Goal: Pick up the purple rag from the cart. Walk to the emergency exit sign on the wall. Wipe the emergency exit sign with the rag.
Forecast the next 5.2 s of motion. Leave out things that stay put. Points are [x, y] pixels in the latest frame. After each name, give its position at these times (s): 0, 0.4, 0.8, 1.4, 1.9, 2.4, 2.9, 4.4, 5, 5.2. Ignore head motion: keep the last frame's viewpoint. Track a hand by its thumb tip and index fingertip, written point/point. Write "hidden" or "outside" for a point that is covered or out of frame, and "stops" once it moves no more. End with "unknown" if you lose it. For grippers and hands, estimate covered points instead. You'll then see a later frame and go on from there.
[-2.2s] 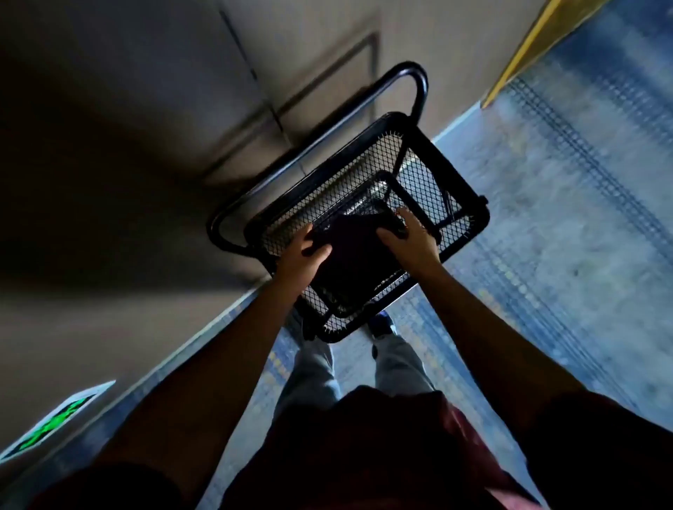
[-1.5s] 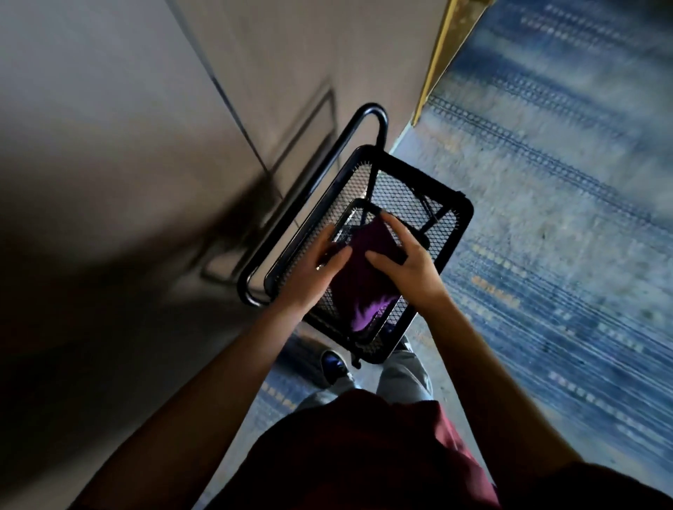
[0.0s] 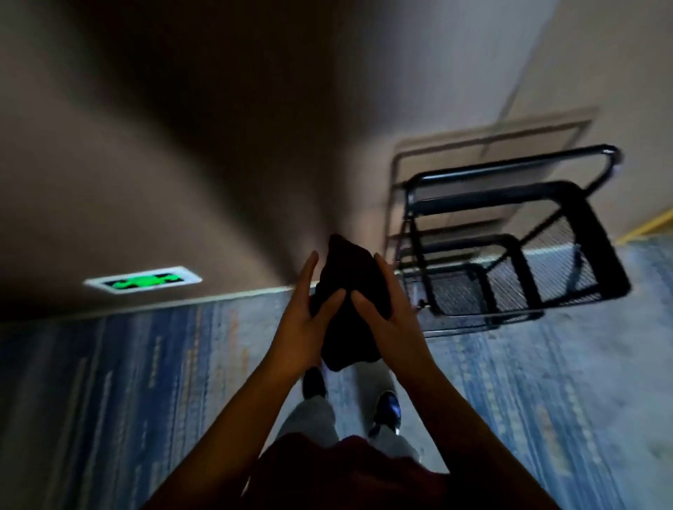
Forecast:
purple rag: [349, 300] [169, 370] outside outside outside outside outside [105, 322] [143, 307] [150, 296]
left hand: [344, 290]/[321, 249] [158, 374]/[129, 332] outside outside outside outside outside [93, 291]/[105, 286] [97, 271]/[115, 261] [104, 271]/[118, 262]
right hand: [353, 296]/[373, 256] [178, 352]/[181, 314] outside/[3, 371] outside outside outside outside [104, 321]/[120, 322] [144, 306]/[158, 302] [151, 297]/[165, 293]

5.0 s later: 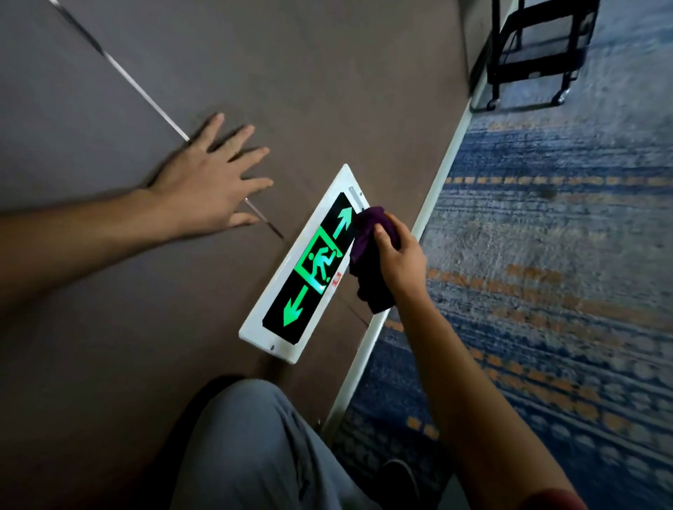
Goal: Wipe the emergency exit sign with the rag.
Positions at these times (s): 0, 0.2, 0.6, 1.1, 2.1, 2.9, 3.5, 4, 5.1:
purple rag: [371, 256] [361, 233] [342, 204] [312, 240] [343, 205] [327, 222] [287, 285] [273, 300] [279, 358]
left hand: [260, 218]/[271, 175] [267, 213]/[277, 167] [266, 214]/[281, 171] [265, 214]/[276, 170] [271, 216]/[284, 172] [262, 222]/[275, 180] [241, 245]/[252, 189] [235, 253]/[249, 195] [221, 288]/[241, 240]
right hand: [378, 226]/[382, 214] [368, 206]/[375, 193] [346, 183]/[356, 165] [312, 227]/[323, 210] [347, 181]/[357, 169] [328, 202]/[337, 182] [289, 271]/[301, 243] [268, 302]/[279, 268] [284, 382]/[271, 349]

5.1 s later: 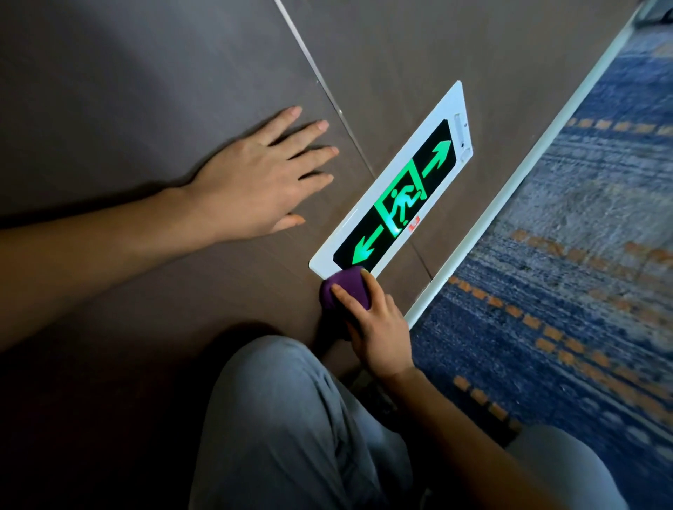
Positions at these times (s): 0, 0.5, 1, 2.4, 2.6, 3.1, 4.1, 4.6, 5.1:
purple rag: [344, 295] [340, 297] [349, 265] [361, 310] [362, 308] [389, 272] [382, 284] [430, 226] [412, 245]
left hand: [301, 214]/[328, 162] [303, 222]/[331, 171] [301, 222]/[326, 172] [318, 246]/[343, 210] [329, 245]/[346, 209] [330, 241]/[361, 203] [374, 189]/[398, 150] [386, 166]/[422, 106] [390, 167]/[438, 113]
right hand: [345, 319]/[338, 284] [340, 322]/[332, 288] [349, 285]/[348, 250] [350, 321]/[366, 290] [357, 312]/[372, 284] [398, 251]/[415, 233] [387, 270]/[410, 245] [440, 205]/[456, 197] [414, 236]/[437, 220]

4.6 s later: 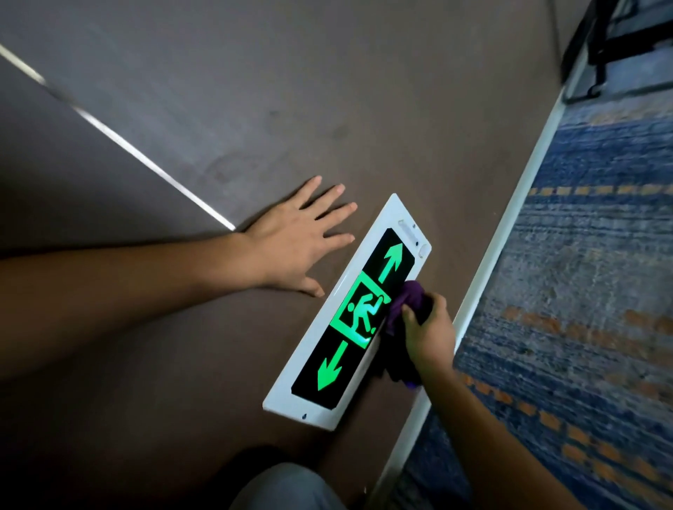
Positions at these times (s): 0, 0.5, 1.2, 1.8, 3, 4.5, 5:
purple rag: [402, 328] [384, 353] [422, 289] [412, 242] [419, 224] [359, 334] [416, 267]
left hand: [329, 289]/[356, 227] [334, 288]/[374, 229] [331, 270]/[368, 215] [328, 266]/[363, 203] [335, 262]/[361, 195] [325, 271]/[352, 220] [312, 279]/[332, 228]
right hand: [406, 306]/[423, 294] [384, 343]/[407, 320] [431, 266]/[441, 251] [421, 223]/[433, 204] [426, 212]/[437, 188] [345, 354]/[365, 317] [414, 273]/[435, 241]

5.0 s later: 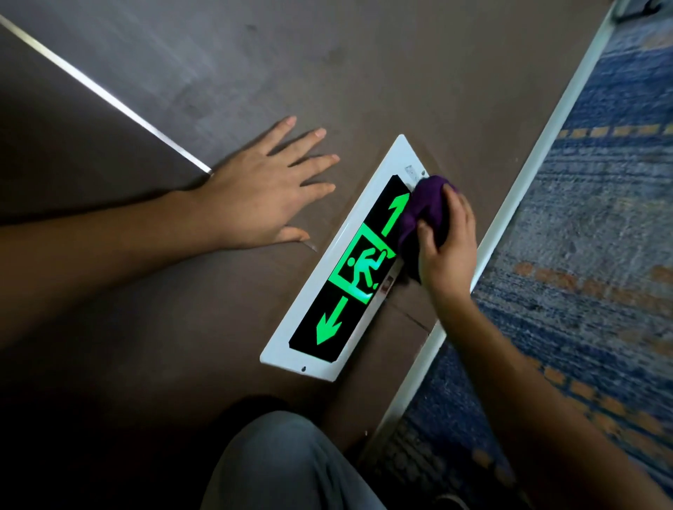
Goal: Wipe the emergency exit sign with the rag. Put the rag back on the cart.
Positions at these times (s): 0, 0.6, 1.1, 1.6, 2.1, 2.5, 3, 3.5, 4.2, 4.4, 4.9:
purple rag: [424, 219] [348, 284] [309, 343] [328, 321] [388, 217] [411, 209] [444, 282] [491, 321] [471, 337] [504, 386] outside
left hand: [308, 232]/[329, 174] [307, 232]/[325, 177] [302, 235]/[322, 198] [302, 243]/[320, 202] [309, 245]/[326, 205] [304, 236]/[324, 205] [328, 239]/[337, 208] [469, 287]/[455, 229] [465, 291]/[466, 244] [498, 315]/[498, 275] outside/[501, 470]
right hand: [421, 226]/[446, 190] [337, 308]/[350, 269] [305, 366]/[298, 331] [327, 341]/[324, 306] [391, 233]/[392, 197] [410, 223]/[415, 190] [450, 266]/[457, 226] [486, 292]/[504, 237] [510, 312]/[533, 275] [551, 355]/[566, 328] unknown

